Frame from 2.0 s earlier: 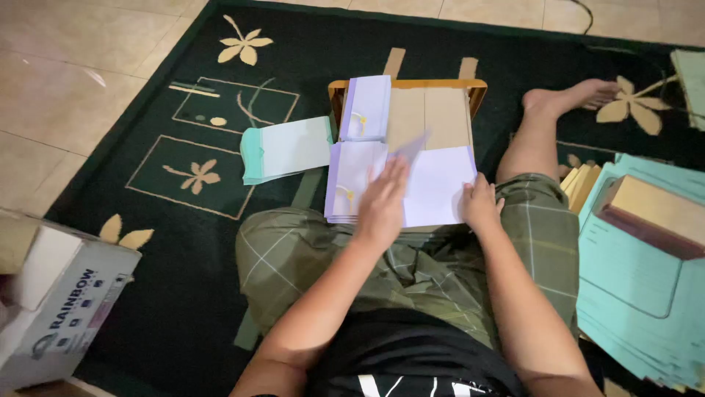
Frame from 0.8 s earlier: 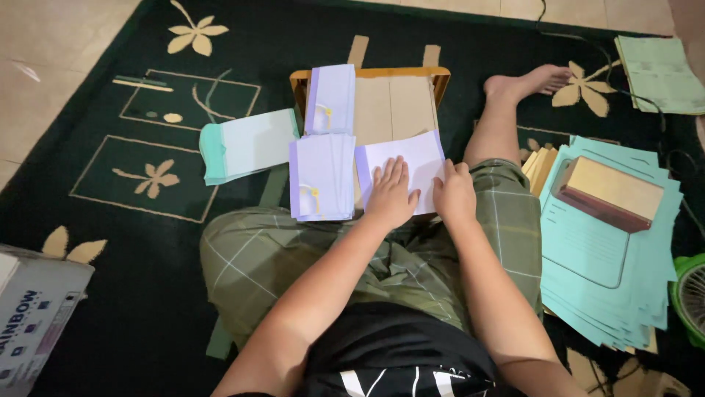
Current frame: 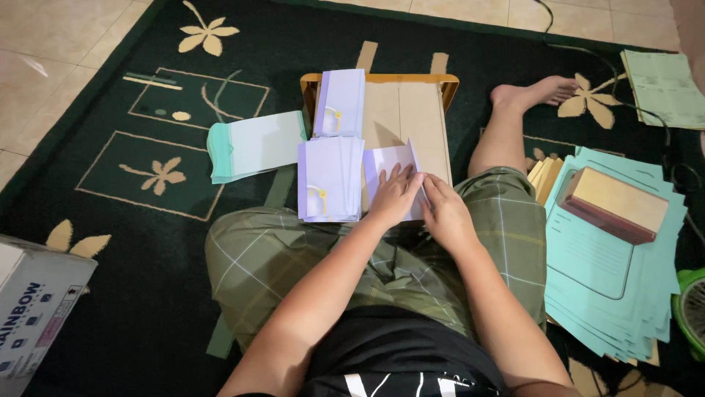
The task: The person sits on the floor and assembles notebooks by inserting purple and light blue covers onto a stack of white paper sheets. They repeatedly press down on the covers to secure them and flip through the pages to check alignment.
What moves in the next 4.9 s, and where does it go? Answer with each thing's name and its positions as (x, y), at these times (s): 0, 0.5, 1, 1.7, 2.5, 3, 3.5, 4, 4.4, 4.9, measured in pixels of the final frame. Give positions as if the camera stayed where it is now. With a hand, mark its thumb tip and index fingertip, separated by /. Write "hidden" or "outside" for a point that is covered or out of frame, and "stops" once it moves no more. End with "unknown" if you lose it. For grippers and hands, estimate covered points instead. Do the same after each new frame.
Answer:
single purple card: (397, 181) (395, 179) (394, 187) (398, 186) (398, 181) (337, 174) (333, 181) hidden hidden hidden
loose stack of folded purple cards: (331, 179) (331, 179) (331, 179) (331, 179) (331, 179) (318, 177) (342, 175) (356, 155) (375, 158) (381, 159)
left hand: (422, 174)/(418, 176) (415, 177)/(411, 188) (396, 188)/(397, 154) (402, 209)/(399, 187) (396, 205)/(404, 176) (287, 163)/(283, 154) (329, 176)/(307, 161) (336, 162)/(303, 133) (359, 169)/(349, 157) (345, 165)/(303, 139)
right hand: (419, 200)/(418, 175) (422, 197)/(416, 182) (409, 205)/(409, 181) (408, 206)/(415, 182) (437, 165)/(438, 163) (347, 182)/(353, 174) (340, 166)/(356, 162) (348, 173)/(354, 161) (373, 180)/(384, 147) (416, 157)/(425, 141)

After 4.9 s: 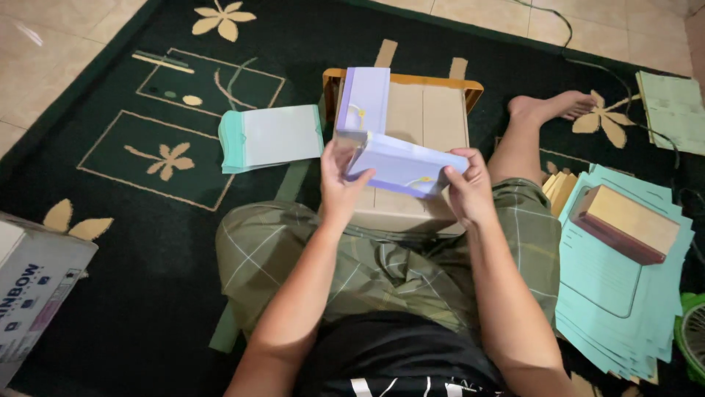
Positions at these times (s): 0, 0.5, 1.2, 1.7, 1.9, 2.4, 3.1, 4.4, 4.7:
loose stack of folded purple cards: (405, 165) (418, 176) (419, 186) (420, 181) (420, 176) (421, 179) (421, 177) (383, 97) (372, 99)
left hand: (374, 170)/(332, 140) (409, 196)/(373, 150) (393, 174)/(378, 163) (401, 189)/(382, 172) (403, 189)/(385, 154) (398, 197)/(384, 161) (391, 192)/(373, 163) (335, 119)/(316, 117) (348, 98)/(333, 77)
right hand: (446, 168)/(456, 152) (451, 195)/(471, 152) (462, 175)/(458, 163) (437, 193)/(453, 176) (445, 188)/(461, 160) (387, 200)/(388, 164) (448, 211)/(470, 158) (368, 101)/(380, 94) (364, 97)/(382, 92)

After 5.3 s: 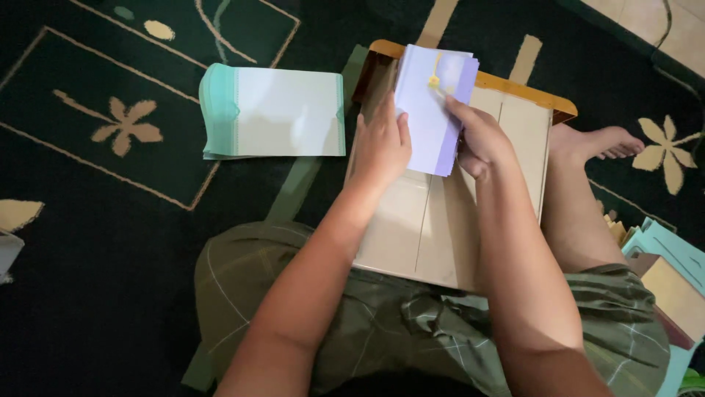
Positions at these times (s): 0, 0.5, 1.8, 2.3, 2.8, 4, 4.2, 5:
loose stack of folded purple cards: (434, 110) (549, 165) (506, 228) (502, 214) (495, 208) (526, 216) (511, 217) (599, 269)
neat stack of folded purple cards: (430, 115) (513, 144) (476, 199) (471, 178) (465, 178) hidden hidden hidden
left hand: (406, 116)/(391, 93) (508, 198)/(483, 132) (480, 235)/(517, 190) (463, 226)/(454, 173) (461, 222)/(451, 179) (517, 247)/(502, 198) (506, 244)/(486, 194) (578, 297)/(578, 248)
right hand: (444, 96)/(442, 108) (497, 198)/(523, 175) (500, 248)/(526, 214) (509, 240)/(542, 198) (495, 233)/(532, 202) (499, 244)/(507, 229) (488, 238)/(496, 230) (569, 298)/(581, 290)

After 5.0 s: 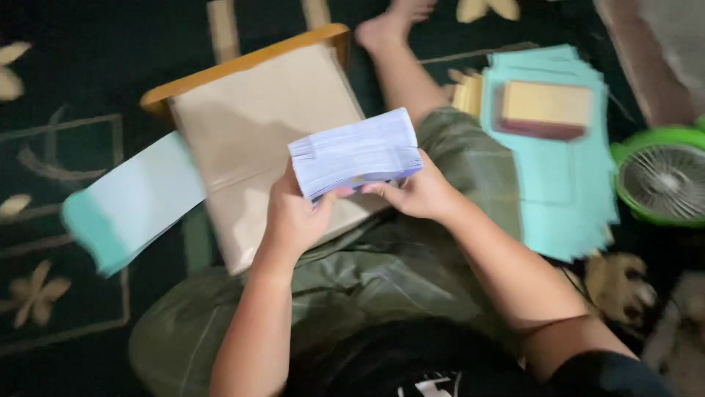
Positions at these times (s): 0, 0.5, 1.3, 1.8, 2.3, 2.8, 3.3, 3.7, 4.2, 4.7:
loose stack of folded purple cards: (355, 156) (510, 210) (527, 162) (525, 159) (533, 155) stops
cardboard box work table with orange frame: (270, 149) (270, 149) (270, 149) (270, 149) (270, 149) (270, 149) (276, 132) (250, 84) (245, 80) (247, 79)
left hand: (350, 188)/(319, 154) (555, 225)/(524, 190) (514, 163)/(487, 162) (507, 162)/(489, 163) (510, 134)/(501, 153) (506, 160)/(494, 134) (292, 242)/(259, 193) (266, 185)/(227, 133) (253, 181)/(220, 129) (271, 162)/(223, 120)
right hand: (360, 190)/(368, 177) (542, 231)/(536, 211) (550, 172)/(546, 180) (549, 189)/(558, 195) (594, 160)/(585, 159) (540, 172)/(540, 161) (342, 214)/(320, 169) (311, 154)/(293, 105) (303, 153)/(284, 104) (293, 121)/(291, 94)

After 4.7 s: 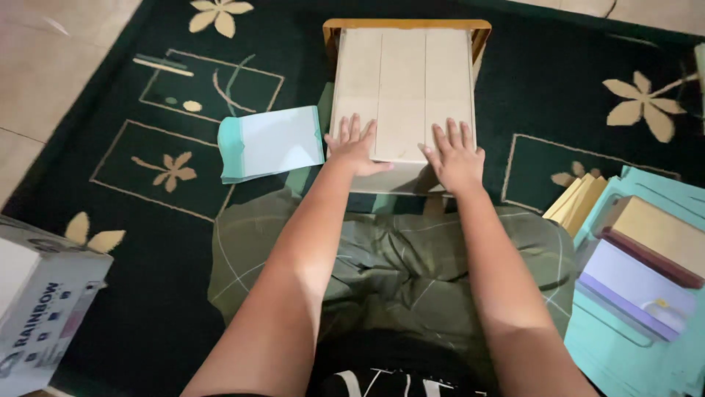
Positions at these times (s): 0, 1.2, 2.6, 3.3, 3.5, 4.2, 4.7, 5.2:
stack of white sheets with teal edges: (271, 143) (271, 143) (266, 138) (279, 134) (266, 126) (407, 132) (418, 166) (422, 159)
cardboard box work table with orange frame: (403, 99) (397, 97) (396, 138) stops
left hand: (393, 169)/(374, 122) (347, 134)/(337, 112) (243, 143)/(246, 139) (243, 150)/(232, 152) (235, 128)/(229, 123) (331, 159)/(317, 130) (353, 172)/(329, 145) (363, 173)/(354, 167)
right hand: (426, 147)/(434, 126) (428, 148)/(431, 124) (289, 155)/(294, 142) (295, 139)/(324, 125) (286, 130)/(313, 120) (445, 164)/(457, 147) (475, 172)/(491, 150) (462, 174)/(469, 162)

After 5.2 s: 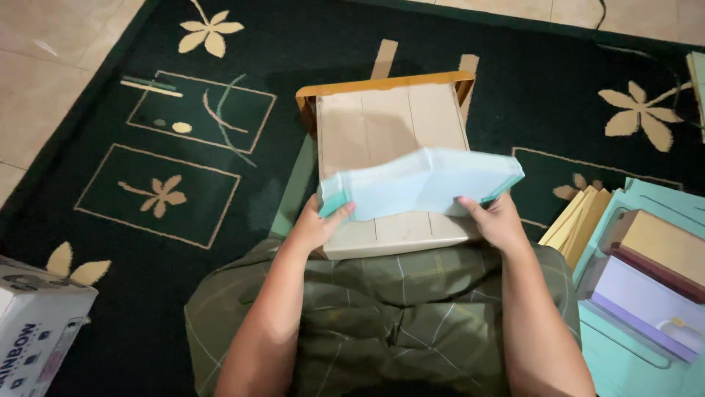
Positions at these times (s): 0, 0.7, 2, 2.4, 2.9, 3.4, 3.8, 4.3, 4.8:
stack of white sheets with teal edges: (420, 184) (406, 193) (394, 201) (395, 198) (399, 201) (397, 197) (389, 200) stops
single white sheet with teal edges: hidden hidden hidden hidden hidden hidden (401, 196) (413, 192) (385, 192)
left hand: (358, 203)/(348, 196) (342, 182)/(326, 151) (375, 210)/(366, 176) (376, 210)/(372, 176) (376, 210)/(372, 177) (418, 220)/(413, 187) (416, 220)/(411, 187) (413, 216)/(411, 192) (367, 182)/(383, 174)
right hand: (462, 199)/(469, 186) (454, 183)/(460, 172) (397, 195)/(401, 167) (417, 185)/(440, 160) (415, 185)/(437, 158) (427, 194)/(452, 165) (453, 202)/(475, 191) (460, 200)/(443, 189) (424, 208)/(403, 201)

